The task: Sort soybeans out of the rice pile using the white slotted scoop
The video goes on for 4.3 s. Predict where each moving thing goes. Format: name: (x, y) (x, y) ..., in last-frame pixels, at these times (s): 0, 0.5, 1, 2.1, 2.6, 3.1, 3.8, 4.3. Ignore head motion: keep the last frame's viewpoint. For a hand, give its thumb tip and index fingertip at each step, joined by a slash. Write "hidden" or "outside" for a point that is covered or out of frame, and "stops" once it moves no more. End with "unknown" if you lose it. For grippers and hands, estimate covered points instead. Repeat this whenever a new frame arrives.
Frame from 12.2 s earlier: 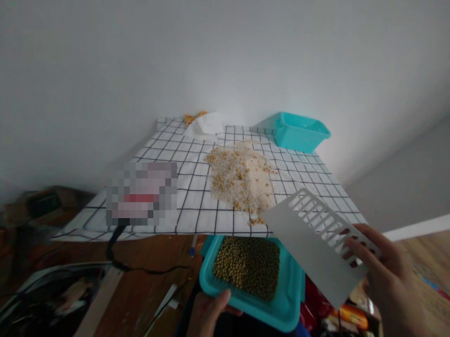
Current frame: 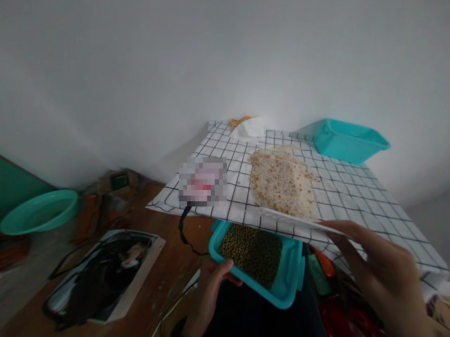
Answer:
white slotted scoop: (299, 223) (287, 214) (297, 190) (372, 217) (425, 260) (412, 253) (388, 243) (382, 240)
teal tray of beans: (256, 259) (264, 263) (272, 266) (274, 266) (313, 269) (310, 268) stops
pile of rice mixed with soybeans: (283, 183) (283, 183) (286, 173) (282, 181) stops
right hand: (332, 236)/(319, 230) (325, 231)/(308, 225) (327, 202)/(315, 197) (413, 247)/(413, 234) outside outside outside/(437, 261) outside/(429, 256)

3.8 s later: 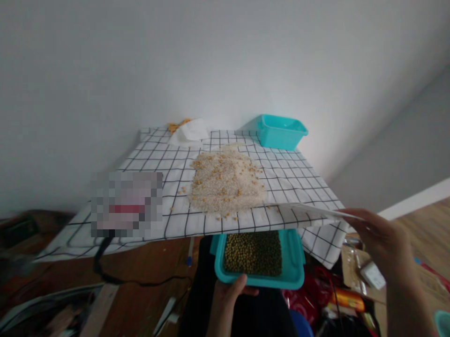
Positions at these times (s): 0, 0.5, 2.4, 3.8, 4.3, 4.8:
white slotted scoop: (309, 213) (304, 212) (329, 228) (291, 221) (288, 225) (280, 219)
teal tray of beans: (258, 256) (258, 256) (258, 258) (231, 274) stops
left hand: (249, 271)/(246, 265) (249, 270)/(247, 269) (247, 272)/(246, 276) (211, 290)/(217, 302) (210, 289)/(212, 306) (207, 291)/(215, 309)
right hand: (347, 219)/(337, 216) (342, 217)/(331, 214) (362, 231)/(348, 231) (316, 229)/(313, 222) (319, 234)/(312, 225) (302, 227)/(299, 219)

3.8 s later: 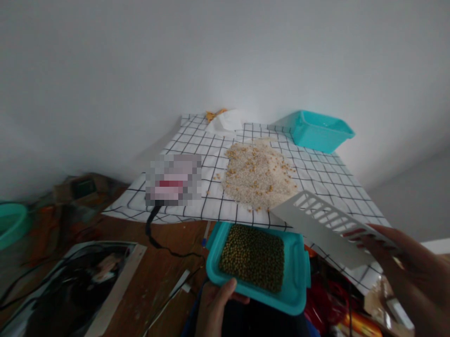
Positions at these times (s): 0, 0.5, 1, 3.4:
white slotted scoop: (330, 227) (328, 231) (318, 223) (304, 214)
left hand: (238, 274)/(242, 287) (237, 273)/(237, 289) (235, 274)/(239, 293) (234, 278)/(239, 299)
right hand: (366, 242)/(357, 233) (370, 249)/(359, 237) (350, 236)/(342, 227) (333, 226)/(326, 217)

